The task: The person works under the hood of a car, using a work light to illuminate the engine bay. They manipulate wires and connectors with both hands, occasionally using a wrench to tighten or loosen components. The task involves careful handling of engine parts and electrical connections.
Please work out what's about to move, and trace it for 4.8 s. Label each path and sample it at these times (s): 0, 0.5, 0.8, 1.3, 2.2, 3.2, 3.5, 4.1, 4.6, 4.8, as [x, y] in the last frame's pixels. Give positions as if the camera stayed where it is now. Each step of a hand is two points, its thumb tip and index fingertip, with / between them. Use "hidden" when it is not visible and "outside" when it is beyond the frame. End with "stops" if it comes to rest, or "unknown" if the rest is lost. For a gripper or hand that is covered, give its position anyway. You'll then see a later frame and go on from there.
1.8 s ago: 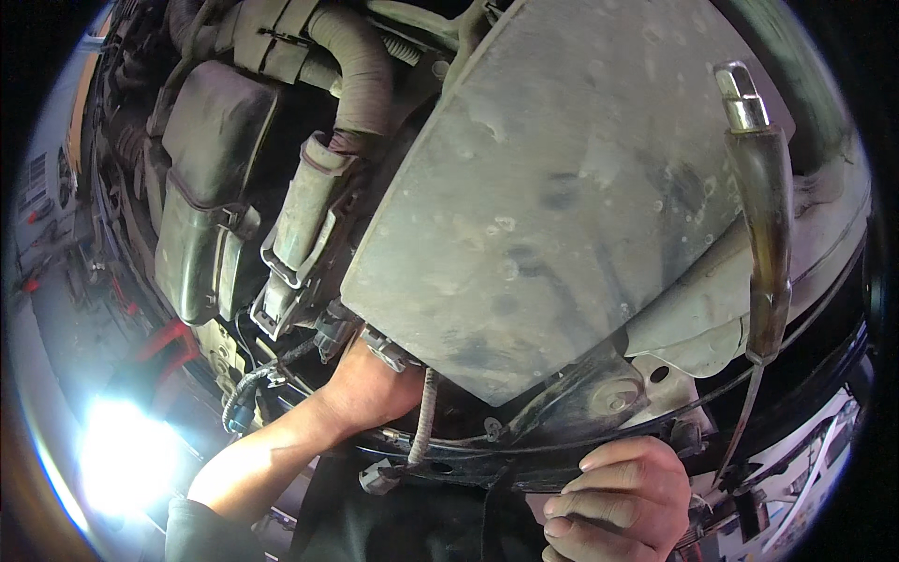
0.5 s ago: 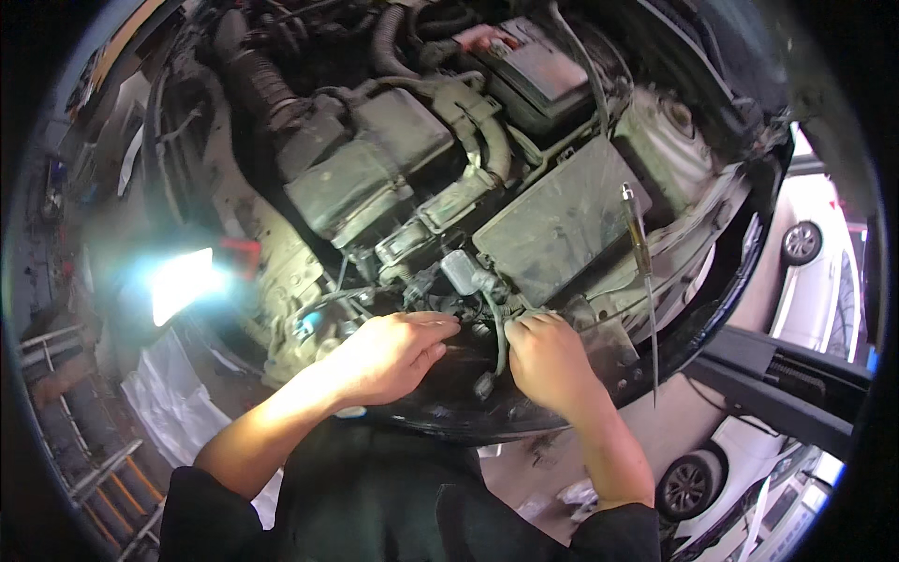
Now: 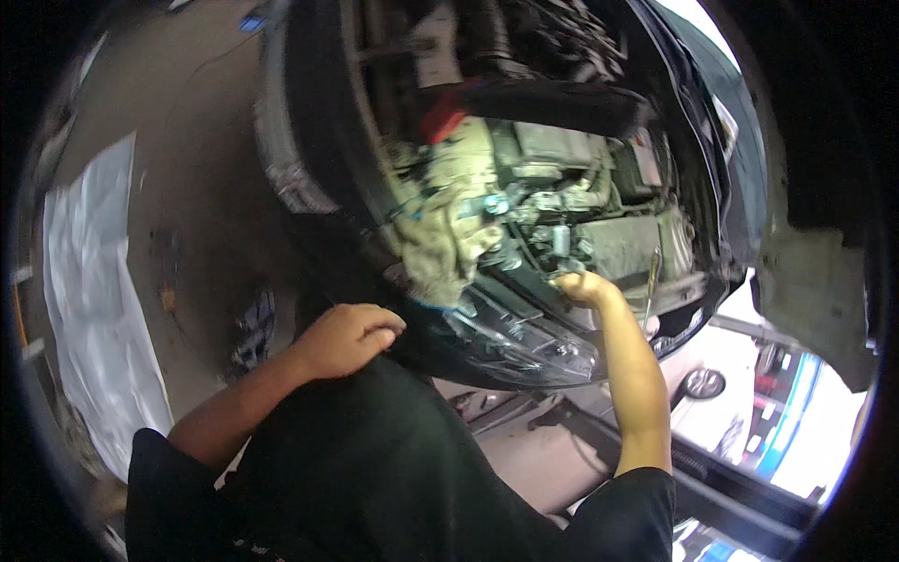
wiring harness with grey connectors: [562, 250] [572, 242] [578, 237] [587, 229] [569, 310] [515, 316] [518, 322] [514, 327] stops
left hand: [391, 334]/[400, 325] [332, 452]/[335, 450] [356, 480]/[358, 482] [291, 436]/[296, 433] [340, 191]/[341, 171] [419, 121]/[416, 80] [419, 119]/[413, 80] [423, 122]/[411, 82] [416, 126]/[401, 85] [416, 126]/[398, 86]
right hand: [552, 285]/[549, 292] [568, 272]/[569, 273] [563, 265]/[567, 266] [548, 265]/[551, 267] [526, 303]/[524, 302] [500, 337]/[498, 333] [499, 342]/[498, 336] [497, 344]/[499, 337] [502, 343]/[503, 331] [494, 343]/[500, 337]

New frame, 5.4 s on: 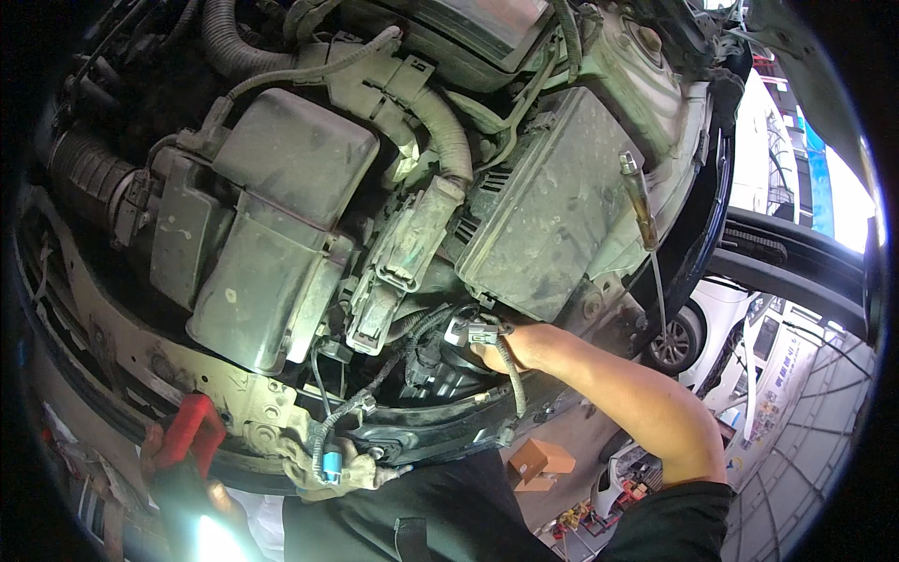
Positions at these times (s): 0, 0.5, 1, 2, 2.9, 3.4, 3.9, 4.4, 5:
wiring harness with grey connectors: [493, 339] [474, 343] [451, 267] [421, 313] [397, 307] [431, 363] [408, 350] [460, 365] [508, 342]
left hand: [216, 482]/[157, 431] [215, 471]/[154, 433] [420, 461]/[413, 448] [433, 337]/[420, 320] [425, 303]/[426, 298] [453, 340]/[428, 361] [435, 324]/[439, 320] [502, 365]/[470, 374] [522, 392]/[523, 342]
right hand: [488, 352]/[495, 338] [479, 350]/[485, 358] [454, 304]/[467, 290] [440, 292]/[442, 296] [562, 384]/[565, 377] [565, 400]/[568, 392] [562, 411]/[567, 400] [558, 408]/[565, 398] [547, 377]/[547, 340]

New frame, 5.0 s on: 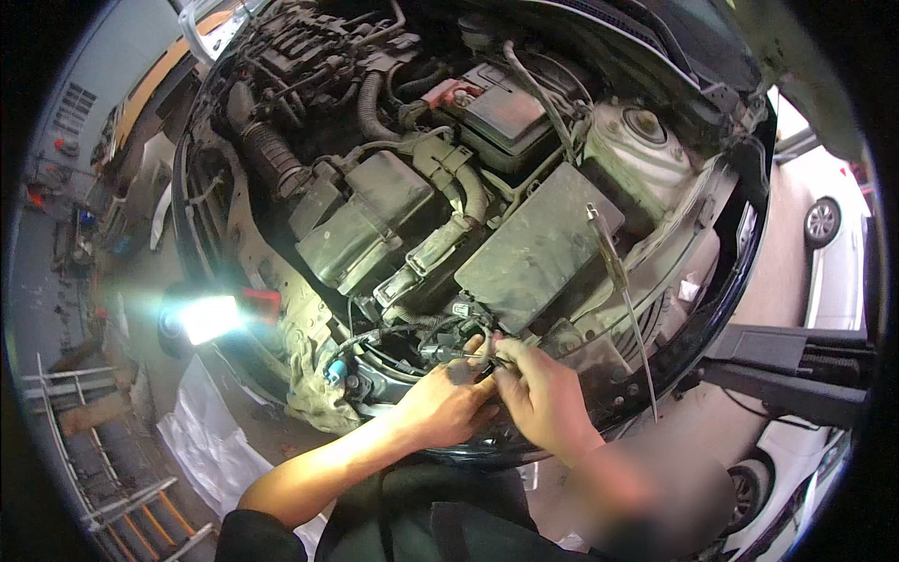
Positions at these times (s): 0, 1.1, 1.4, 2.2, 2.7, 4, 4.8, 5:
wiring harness with grey connectors: [482, 344] [470, 334] [460, 319] [461, 316] [465, 314] [476, 320] [481, 317] [504, 360]
left hand: [491, 410]/[506, 365] [446, 353]/[441, 318] [444, 343]/[443, 332] [449, 343]/[455, 340] [464, 347]/[462, 346] [444, 360]/[432, 318] [432, 335]/[429, 324] [444, 337]/[446, 320]
right hand: [497, 376]/[504, 343] [488, 365]/[498, 364] [476, 365]/[472, 350] [545, 353]/[542, 343] [506, 361]/[502, 318] [500, 323]/[495, 299] [490, 325]/[494, 309] [523, 363]/[511, 344]

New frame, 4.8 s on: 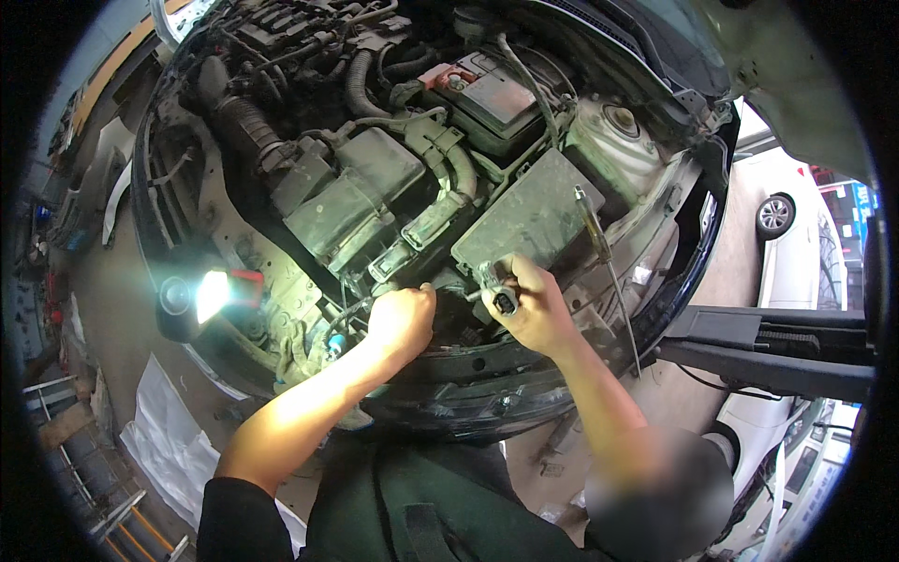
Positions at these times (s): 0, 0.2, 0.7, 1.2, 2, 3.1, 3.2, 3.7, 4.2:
wiring harness with grey connectors: [486, 287] [510, 326] [505, 307] [469, 301] hidden [472, 313] [459, 311] [459, 316] [459, 321]
left hand: [419, 312]/[416, 301] [435, 312]/[436, 295] [468, 319]/[496, 291] [443, 325]/[453, 309] [467, 335]/[468, 332] [447, 307]/[457, 286] [436, 306]/[442, 281] [476, 322]/[489, 312] [413, 307]/[415, 275]
right hand: [490, 296]/[494, 280] [519, 331]/[508, 314] [503, 348]/[504, 299] [585, 357]/[592, 345] [580, 375]/[575, 366] [603, 387]/[589, 390] [606, 391]/[593, 392] [593, 417]/[581, 419] [510, 347]/[504, 333]

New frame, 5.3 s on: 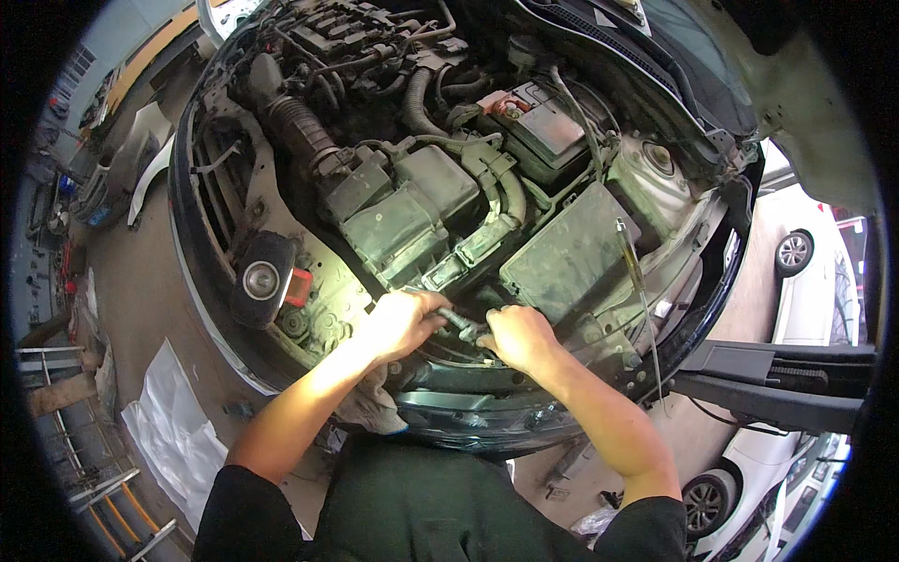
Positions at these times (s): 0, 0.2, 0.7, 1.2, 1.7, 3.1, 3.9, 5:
wiring harness with grey connectors: [468, 329] [479, 322] [474, 328] [495, 346] [444, 323] [442, 333] [453, 345] hidden
left hand: [441, 326]/[448, 310] [454, 328]/[462, 312] [459, 342]/[467, 318] [452, 337]/[452, 331] [440, 342]/[447, 313] [399, 320]/[408, 302] [403, 317]/[409, 302] [409, 316]/[413, 300]
right hand: [491, 338]/[499, 331] [515, 338]/[518, 339] [495, 349]/[494, 342] [508, 356]/[513, 351] [453, 331]/[467, 321] [448, 344]/[454, 338] [456, 351]/[469, 354] [462, 353]/[471, 351]

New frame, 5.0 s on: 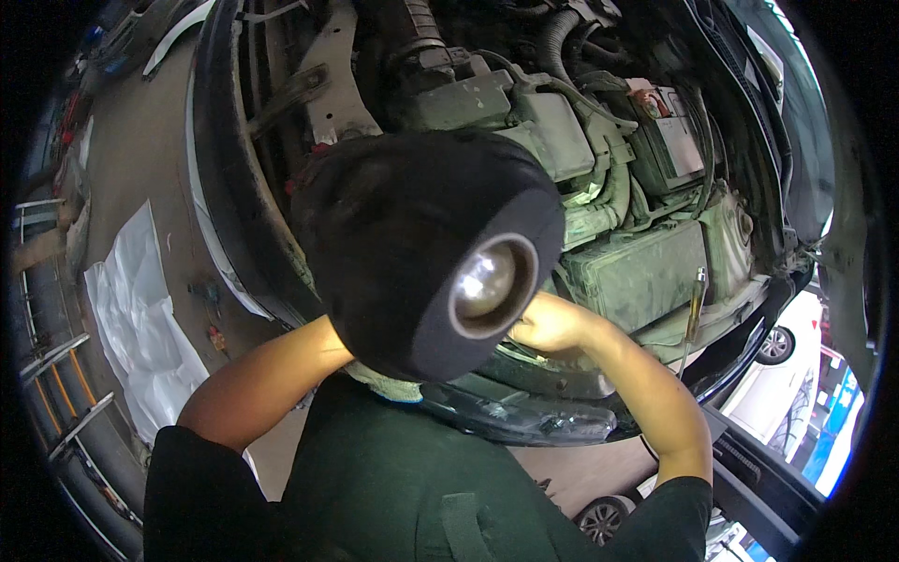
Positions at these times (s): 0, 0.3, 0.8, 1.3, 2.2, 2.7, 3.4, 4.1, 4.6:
wiring harness with grey connectors: hidden hidden hidden [537, 333] [560, 333] [565, 329] [550, 307] [534, 313] [529, 309]
left hand: [475, 278]/[490, 263] [475, 279]/[488, 264] [472, 277]/[485, 261] [513, 346]/[517, 328] [512, 332]/[514, 321] [495, 343]/[517, 310] [529, 318]/[544, 310] [513, 339]/[513, 308] [514, 341]/[508, 316]
right hand: [499, 329]/[506, 328] [499, 329]/[506, 330] [488, 331]/[500, 335] [547, 353]/[550, 332] [580, 358]/[580, 338] [581, 349]/[585, 331] [617, 405]/[624, 395] [605, 396]/[616, 385] [605, 389]/[618, 380]

